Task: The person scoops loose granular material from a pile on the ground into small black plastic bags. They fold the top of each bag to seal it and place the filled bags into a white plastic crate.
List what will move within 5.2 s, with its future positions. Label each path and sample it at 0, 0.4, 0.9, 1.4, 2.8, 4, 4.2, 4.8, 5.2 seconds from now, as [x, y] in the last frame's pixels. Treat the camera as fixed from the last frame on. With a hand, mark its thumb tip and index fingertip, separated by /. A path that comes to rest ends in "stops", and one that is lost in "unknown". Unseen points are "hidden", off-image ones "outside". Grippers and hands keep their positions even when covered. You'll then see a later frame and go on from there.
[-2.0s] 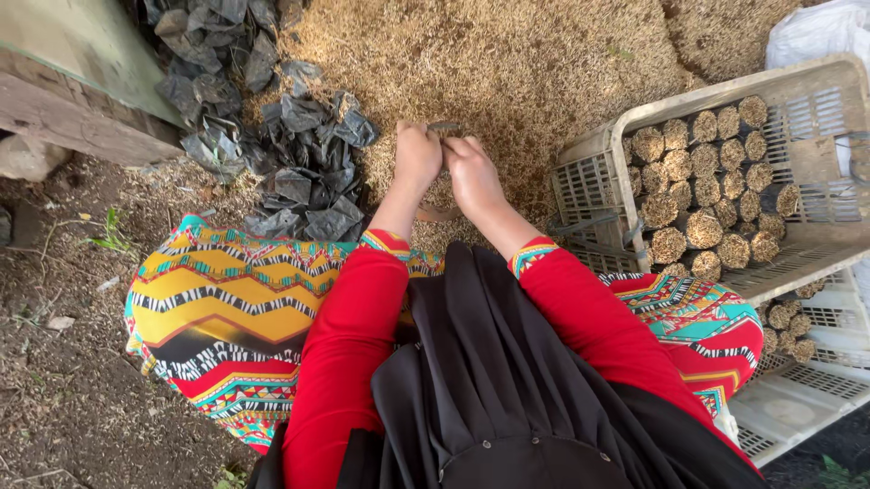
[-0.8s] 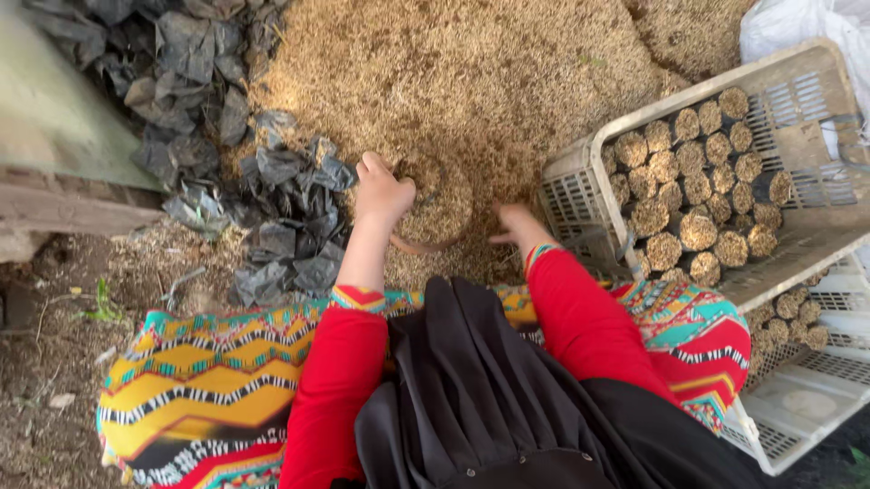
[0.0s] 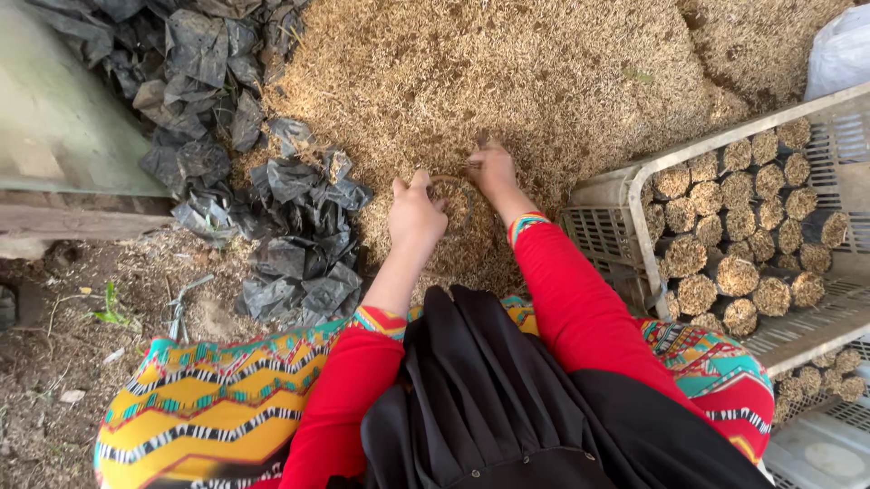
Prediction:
left hand: [439, 207]/[424, 183] [431, 181]/[415, 185] [421, 182]/[421, 187] [416, 185]/[410, 195] [438, 191]/[420, 185] [453, 213]/[435, 189] [448, 203]/[431, 191] [413, 185]/[407, 192] [440, 192]/[429, 171]
right hand: [466, 173]/[467, 166] [500, 173]/[491, 159] [439, 218]/[436, 209] [481, 186]/[475, 177] [459, 230]/[461, 232] [480, 149]/[484, 133] [475, 185]/[465, 171] [448, 214]/[433, 206] [476, 195]/[476, 184]

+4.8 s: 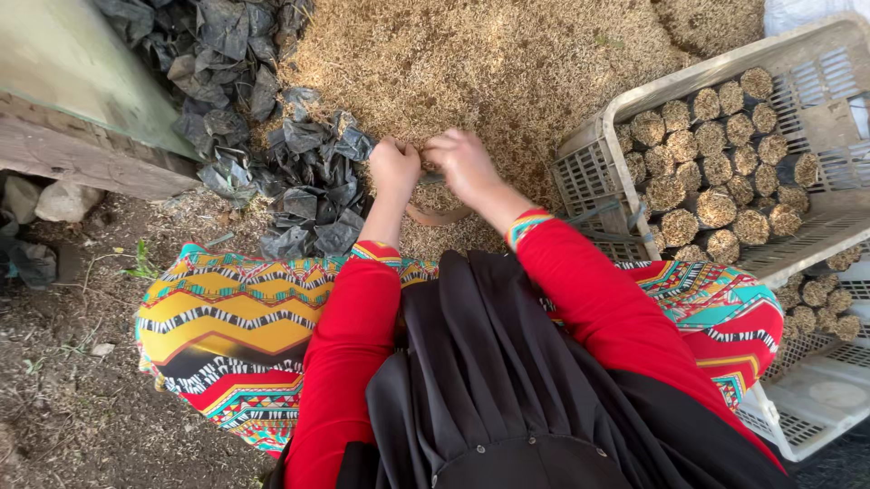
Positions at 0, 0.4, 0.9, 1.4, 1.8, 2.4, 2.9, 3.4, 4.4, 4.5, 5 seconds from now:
black plastic bag filled with husks: [430, 160] [443, 157] [442, 165] [443, 165] [444, 163] [442, 152] [436, 156] [439, 166] [448, 153] [447, 152] [438, 160]
left hand: [410, 147]/[405, 154] [434, 149]/[424, 134] [440, 174]/[426, 144] [442, 162]/[435, 140] [439, 159]/[428, 144] [434, 152]/[424, 141] [435, 160]/[423, 166] [437, 168]/[424, 153] [431, 158]/[427, 148] [428, 163]/[431, 154] [429, 155]/[421, 142]
right hand: [441, 165]/[427, 158] [466, 149]/[466, 144] [439, 134]/[450, 139] [444, 158]/[463, 152] [441, 153]/[456, 140] [438, 129]/[451, 128] [439, 144]/[464, 129] [439, 144]/[447, 135] [442, 154]/[450, 131] [439, 151]/[445, 126] [448, 143]/[444, 136]

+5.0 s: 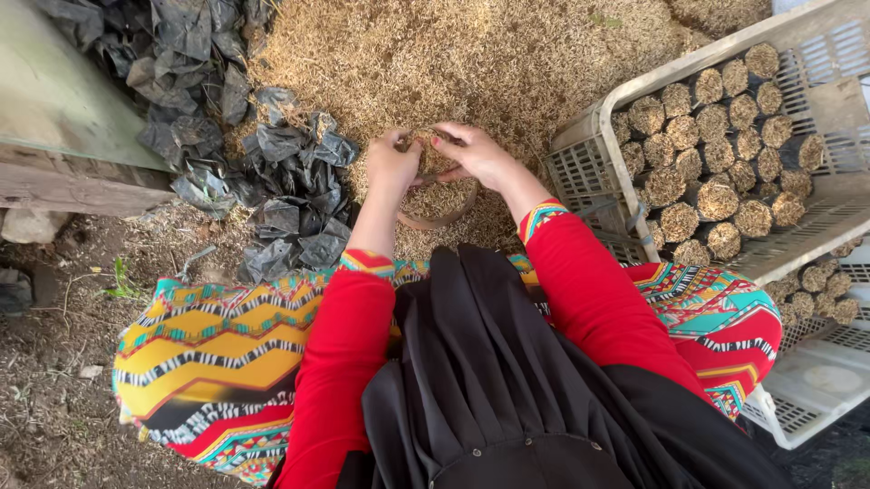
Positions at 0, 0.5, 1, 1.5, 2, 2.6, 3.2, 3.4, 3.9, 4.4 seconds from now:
black plastic bag filled with husks: [428, 153] [431, 163] [435, 158] [435, 149] [424, 146] [423, 155] [422, 151] [422, 150] [424, 156] [430, 134]
left hand: [419, 148]/[409, 134] [412, 167]/[407, 150] [422, 149]/[413, 144] [419, 135]/[406, 127] [412, 166]/[406, 143] [413, 166]/[404, 146] [413, 148]/[411, 129] [411, 145]/[401, 127] [416, 131]/[409, 123] [425, 134]/[410, 120]
right hand: [438, 136]/[433, 126] [447, 123]/[457, 113] [453, 126]/[443, 110] [461, 130]/[454, 120] [427, 149]/[425, 127] [411, 142]/[416, 128] [428, 144]/[422, 129] [413, 131]/[405, 123] [435, 128]/[433, 120] [433, 127]/[443, 107]

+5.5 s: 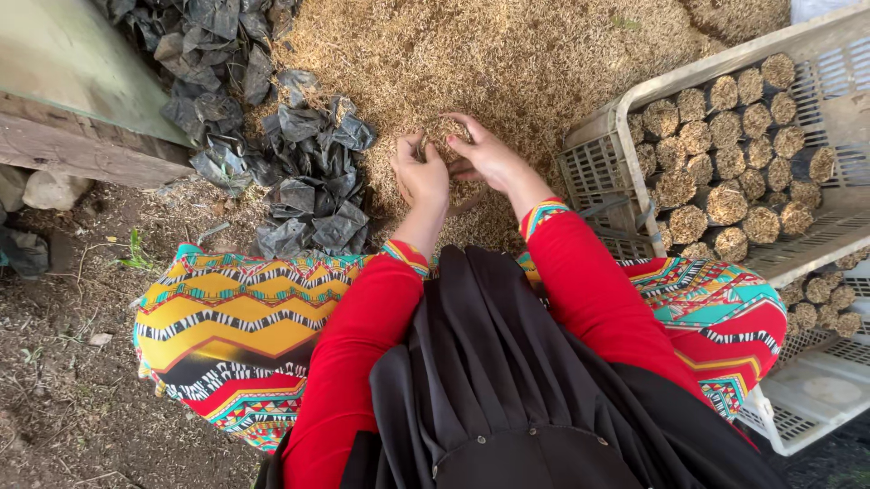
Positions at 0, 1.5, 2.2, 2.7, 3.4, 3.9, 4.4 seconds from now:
black plastic bag filled with husks: [443, 140] [446, 142] [437, 144] [438, 142] [433, 152] [479, 117] [842, 58]
left hand: [432, 148]/[422, 138] [436, 138]/[424, 125] [452, 160]/[444, 139] [401, 134]/[399, 126] [413, 129]/[412, 116] [443, 108]/[447, 120] [752, 15]/[726, 5]
right hand: [449, 137]/[447, 118] [442, 136]/[443, 122] [492, 193]/[491, 176] [489, 125]/[484, 112] [430, 180]/[424, 140] [485, 111]/[487, 103] [750, 70]/[753, 29]

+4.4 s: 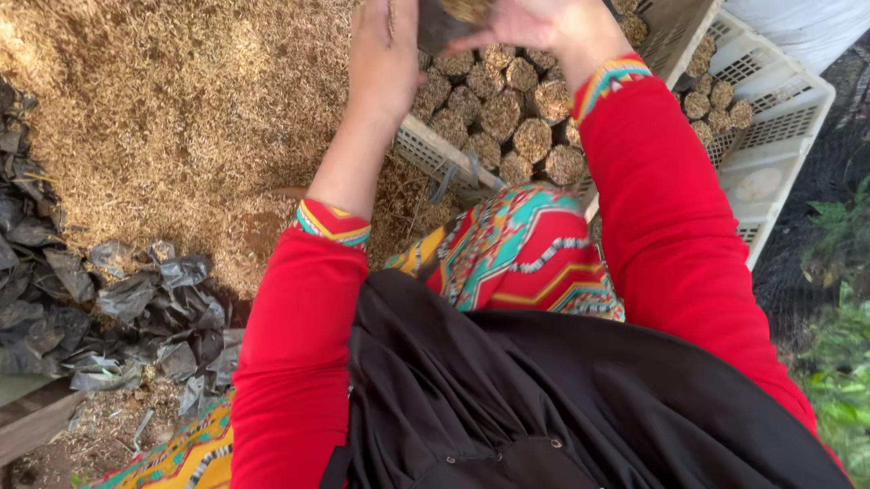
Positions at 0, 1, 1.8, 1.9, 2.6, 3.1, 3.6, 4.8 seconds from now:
black plastic bag filled with husks: [451, 19] [468, 105] [492, 101] stops
crumpled empty black plastic bag: hidden hidden [232, 319] [232, 317] [168, 255] [275, 215] [281, 211] outside
left hand: outside [193, 261]/[219, 267] [253, 317]/[227, 306] [244, 318]/[224, 312] [111, 297]/[120, 276] [221, 241]/[234, 223] [216, 228]/[231, 214] [221, 257]/[206, 258]
right hand: [462, 20]/outside [459, 101]/[440, 96] [533, 87]/[524, 63] [522, 80]/[511, 58] [381, 175]/[359, 159] [267, 201]/[263, 232] [288, 183]/[269, 194] [256, 229]/[255, 230]

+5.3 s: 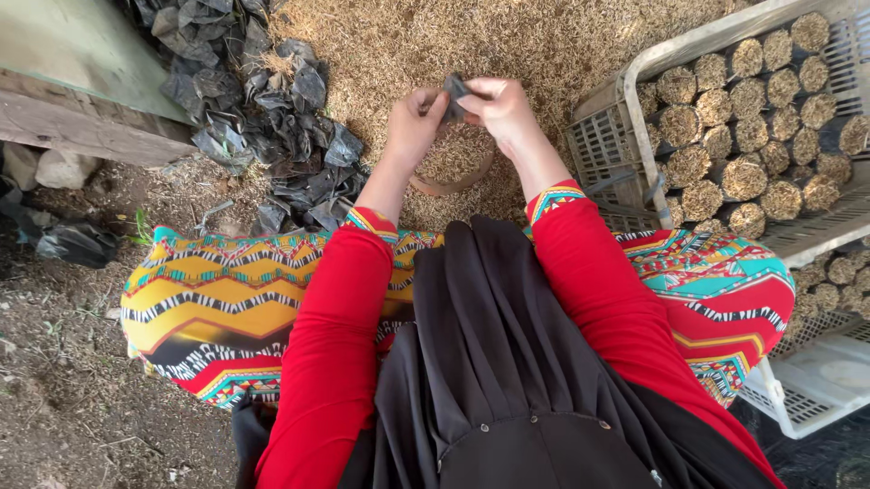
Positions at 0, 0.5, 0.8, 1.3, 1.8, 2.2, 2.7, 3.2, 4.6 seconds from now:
small black plastic bag: [455, 98] [464, 113] [454, 121] [456, 127] [453, 115] [460, 139] [467, 131] [449, 99] [449, 112]
left hand: [446, 101]/[448, 99] [431, 94]/[435, 94] [440, 110]/[440, 109] [440, 113]/[428, 115] [432, 136]/[442, 100] [448, 148]/[442, 120] [459, 146]/[454, 124] [429, 116]/[434, 98] [446, 113]/[436, 78]
right hand: [461, 99]/[454, 89] [472, 94]/[482, 91] [464, 111]/[467, 112] [456, 128]/[453, 109] [462, 102]/[444, 84] [376, 114]/[354, 105] [453, 86]/[443, 59] [487, 44]/[472, 15] [464, 120]/[449, 111]

